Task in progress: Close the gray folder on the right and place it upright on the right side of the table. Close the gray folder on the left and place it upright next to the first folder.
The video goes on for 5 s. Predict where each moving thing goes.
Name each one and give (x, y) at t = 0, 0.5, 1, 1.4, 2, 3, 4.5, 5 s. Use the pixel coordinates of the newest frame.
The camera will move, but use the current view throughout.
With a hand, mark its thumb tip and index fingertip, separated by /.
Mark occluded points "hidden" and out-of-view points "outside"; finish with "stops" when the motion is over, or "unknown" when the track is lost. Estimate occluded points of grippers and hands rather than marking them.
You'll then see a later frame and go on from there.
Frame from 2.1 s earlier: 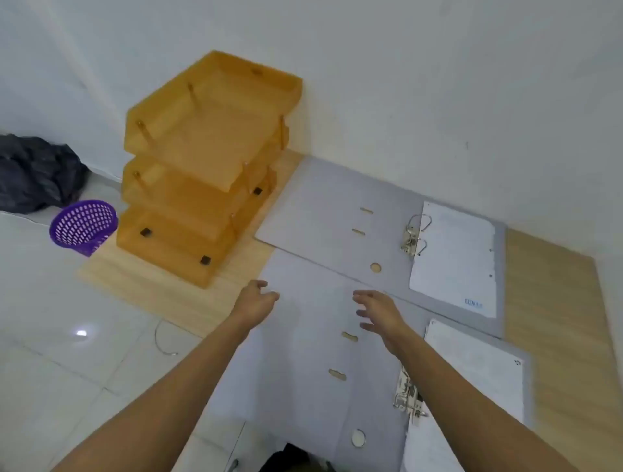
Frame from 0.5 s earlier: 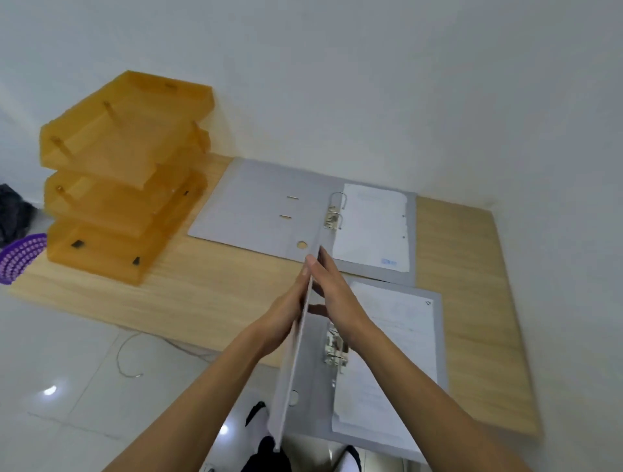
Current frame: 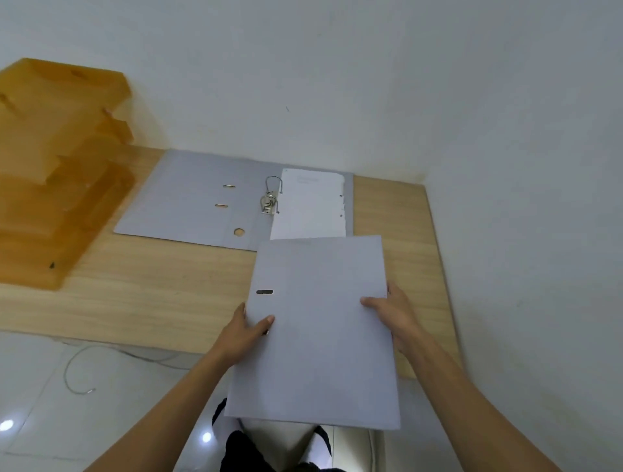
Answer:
gray lever arch folder: (316, 331) (318, 336) (329, 332) (350, 302) (418, 219) (468, 173) (465, 168) (465, 168)
left hand: (273, 315)/(255, 301) (284, 322)/(261, 312) (278, 287)/(290, 304) (348, 251)/(365, 269) (394, 263)/(398, 209) (452, 221)/(443, 174) (244, 234)/(246, 230) (160, 225)/(164, 227)
right hand: (361, 303)/(365, 287) (328, 337)/(326, 302) (333, 317)/(346, 299) (371, 253)/(372, 259) (399, 249)/(423, 219) (463, 224)/(466, 213) (299, 240)/(294, 240) (211, 220)/(212, 211)

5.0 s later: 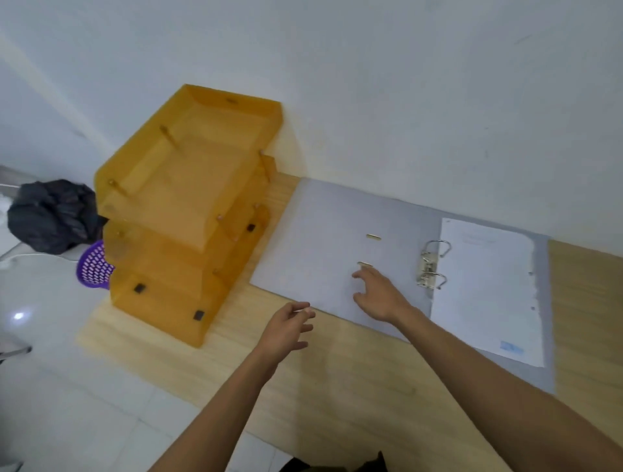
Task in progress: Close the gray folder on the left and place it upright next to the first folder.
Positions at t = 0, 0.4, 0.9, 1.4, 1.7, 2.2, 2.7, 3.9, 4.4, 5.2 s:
gray lever arch folder: (409, 272) (403, 282) (401, 325) (378, 334) (413, 338) (445, 331) (458, 347) (548, 336) outside outside
left hand: (309, 309)/(309, 305) (269, 315)/(260, 299) (275, 328)/(259, 312) (272, 286)/(276, 259) (329, 264)/(342, 250) (448, 336)/(431, 291) (438, 371)/(393, 314) outside outside outside
right hand: (357, 294)/(355, 275) (340, 319)/(347, 286) (323, 338)/(331, 312) (291, 303)/(305, 278) (328, 270)/(333, 241) (520, 337)/(515, 301) (512, 383)/(516, 334) outside/(578, 338) outside outside

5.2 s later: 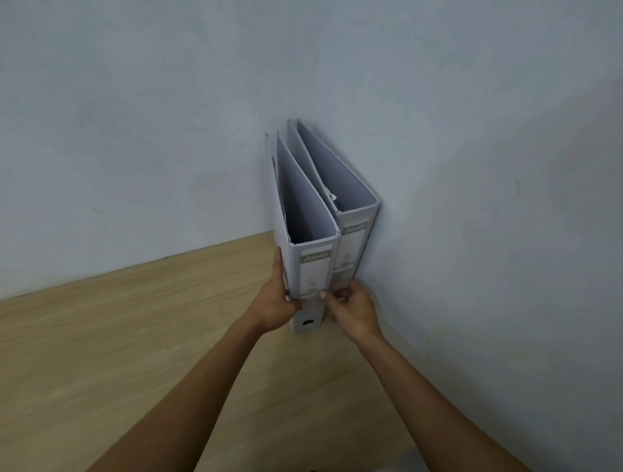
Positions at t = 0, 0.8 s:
gray lever arch folder: (304, 234) (302, 217)
left hand: (304, 303)/(278, 247) (302, 288)/(279, 239)
right hand: (321, 292)/(328, 289) (318, 276)/(312, 284)

